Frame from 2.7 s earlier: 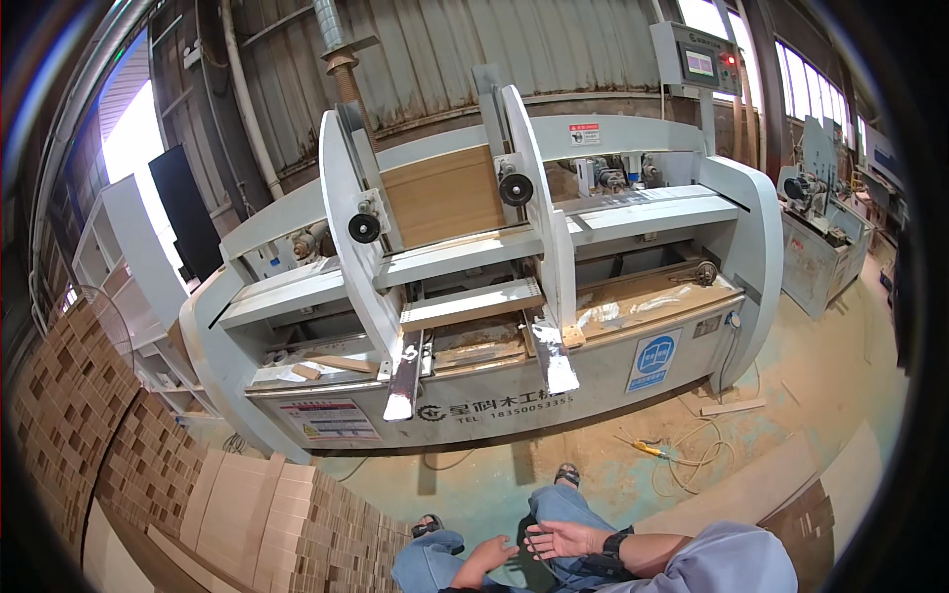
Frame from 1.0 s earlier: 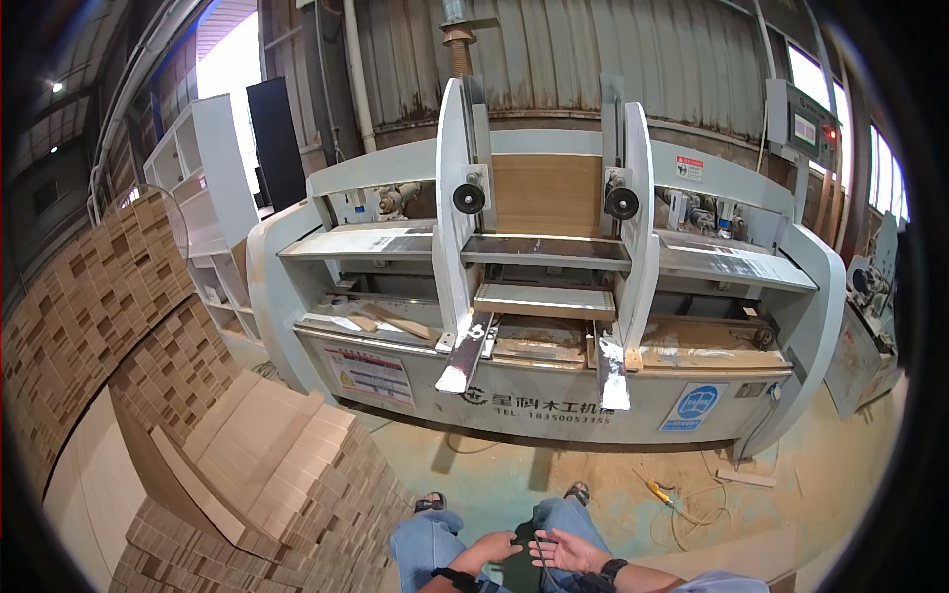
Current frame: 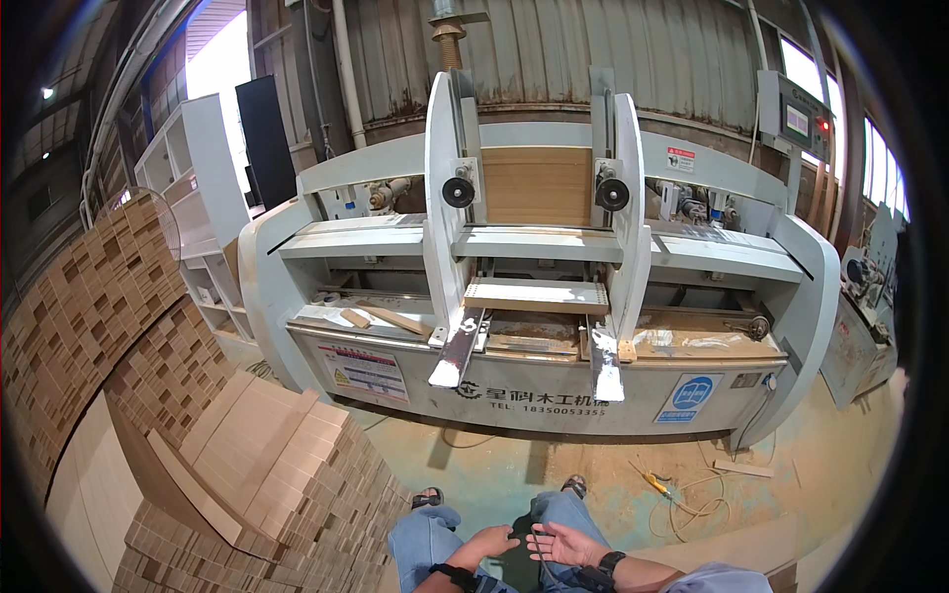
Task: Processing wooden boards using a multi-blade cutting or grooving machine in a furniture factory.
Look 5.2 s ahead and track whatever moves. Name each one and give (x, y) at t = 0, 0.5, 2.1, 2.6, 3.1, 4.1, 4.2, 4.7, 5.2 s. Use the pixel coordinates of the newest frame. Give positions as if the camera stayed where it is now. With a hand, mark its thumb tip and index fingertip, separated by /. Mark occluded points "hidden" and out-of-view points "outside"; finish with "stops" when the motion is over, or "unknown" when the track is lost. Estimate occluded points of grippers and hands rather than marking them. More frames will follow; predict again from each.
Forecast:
right hand: (551, 525)/(536, 530) (551, 525)/(537, 530) (552, 525)/(537, 530) (553, 515)/(535, 523) (466, 489)/(450, 496) (524, 484)/(512, 498) (525, 484)/(512, 497) (521, 486)/(512, 496) (529, 486)/(519, 494)

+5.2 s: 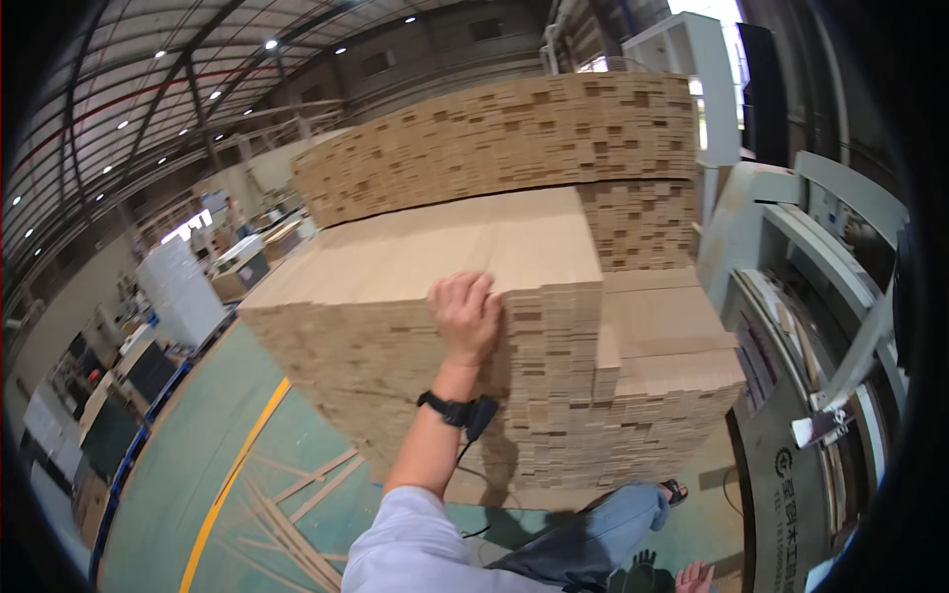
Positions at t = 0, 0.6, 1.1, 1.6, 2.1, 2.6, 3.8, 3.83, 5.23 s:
left hand: (500, 292)/(490, 279) (520, 301)/(508, 284) (616, 313)/(601, 300) (603, 321)/(599, 310) (602, 313)/(599, 308) (681, 419)/(674, 408) (689, 571)/(680, 570) (689, 572)/(679, 570) (651, 566)/(657, 559)
right hand: (717, 568)/(705, 564) (714, 567)/(704, 563) (714, 571)/(704, 566) (717, 569)/(704, 565) (718, 569)/(706, 563) (717, 570)/(707, 565) (686, 579)/(676, 573) (685, 579)/(675, 573) (695, 559)/(685, 553)

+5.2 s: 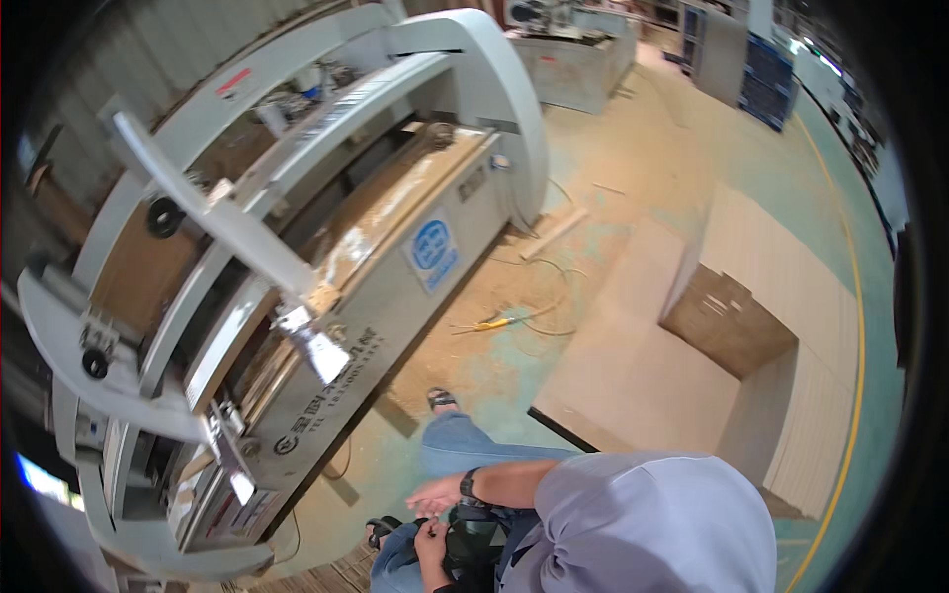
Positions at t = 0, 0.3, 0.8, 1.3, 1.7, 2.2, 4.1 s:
left hand: (447, 525)/(438, 521) (450, 510)/(445, 508) (448, 505)/(445, 506) (447, 511)/(440, 509) (456, 507)/(447, 505) (463, 505)/(453, 501) (466, 496)/(458, 497)
right hand: (410, 501)/(413, 509) (413, 481)/(414, 491) (408, 478)/(410, 488) (412, 485)/(416, 494) (421, 483)/(425, 491) (426, 478)/(429, 487) (427, 468)/(430, 477)

